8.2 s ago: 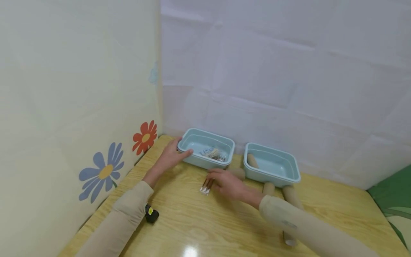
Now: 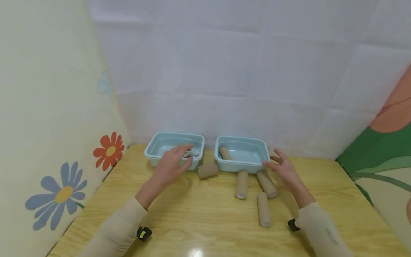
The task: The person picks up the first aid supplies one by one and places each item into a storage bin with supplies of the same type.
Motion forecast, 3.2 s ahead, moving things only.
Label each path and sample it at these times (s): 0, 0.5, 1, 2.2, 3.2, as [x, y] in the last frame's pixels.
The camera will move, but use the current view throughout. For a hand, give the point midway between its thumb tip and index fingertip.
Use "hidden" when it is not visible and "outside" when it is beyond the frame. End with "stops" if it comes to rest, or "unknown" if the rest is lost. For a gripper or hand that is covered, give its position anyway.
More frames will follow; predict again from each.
left hand: [180, 152] [199, 162] [201, 167] [201, 169] [202, 171]

